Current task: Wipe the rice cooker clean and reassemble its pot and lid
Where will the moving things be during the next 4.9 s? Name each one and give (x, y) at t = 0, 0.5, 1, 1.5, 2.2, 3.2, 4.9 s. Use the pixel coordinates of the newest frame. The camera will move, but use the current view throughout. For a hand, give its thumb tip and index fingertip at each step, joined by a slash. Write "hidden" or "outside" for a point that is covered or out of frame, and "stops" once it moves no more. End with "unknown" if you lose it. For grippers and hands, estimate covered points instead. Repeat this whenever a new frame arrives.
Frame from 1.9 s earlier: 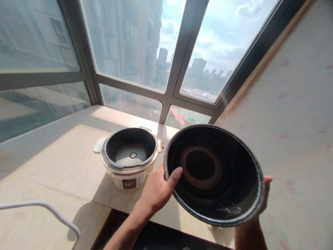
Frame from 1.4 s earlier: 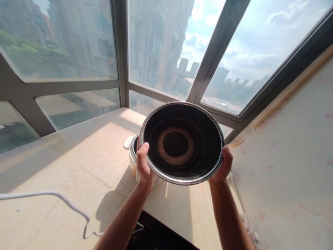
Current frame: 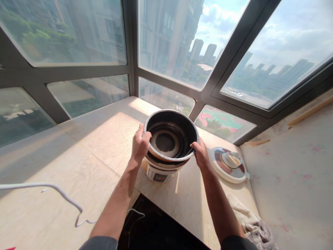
black inner pot: (170, 136) (168, 139) (167, 141) (167, 142) (168, 143) (175, 149) (204, 163)
white rice cooker body: (163, 167) (163, 167) (163, 167) (163, 167) (163, 167) (174, 173) (204, 186)
left hand: (150, 134)/(151, 134) (147, 137)/(146, 129) (147, 140)/(144, 129) (148, 142)/(145, 129) (144, 136)/(146, 131) (151, 148)/(140, 141) unknown
right hand: (191, 144)/(189, 138) (188, 144)/(186, 137) (187, 146)/(185, 135) (185, 147)/(189, 134) (187, 145)/(189, 135) (205, 151)/(202, 150) (237, 170)/(233, 169)

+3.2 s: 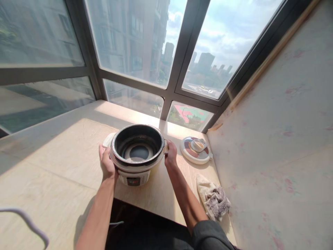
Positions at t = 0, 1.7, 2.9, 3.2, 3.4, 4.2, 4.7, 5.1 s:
black inner pot: (137, 145) (166, 152) stops
white rice cooker body: (137, 167) (165, 172) (163, 174) (163, 175) (163, 175) (162, 174) (161, 176) (161, 177)
white and brown rice cooker lid: (196, 149) (196, 149) (195, 149) (195, 149) (195, 149) (218, 132) (200, 143) (196, 142)
right hand: (168, 142)/(167, 142) (194, 152)/(192, 152) (193, 141)/(196, 142) (193, 141)/(196, 142) (193, 142)/(196, 142) (221, 117)/(218, 121) (195, 119)/(197, 125) (189, 121)/(196, 126)

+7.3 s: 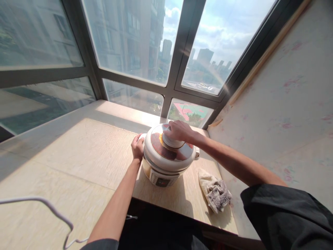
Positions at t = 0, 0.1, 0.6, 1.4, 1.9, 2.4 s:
right hand: (165, 131)/(168, 130) (165, 131)/(168, 130) (164, 132)/(165, 126) (165, 136)/(163, 130) (166, 139)/(162, 133) (166, 140)/(162, 134)

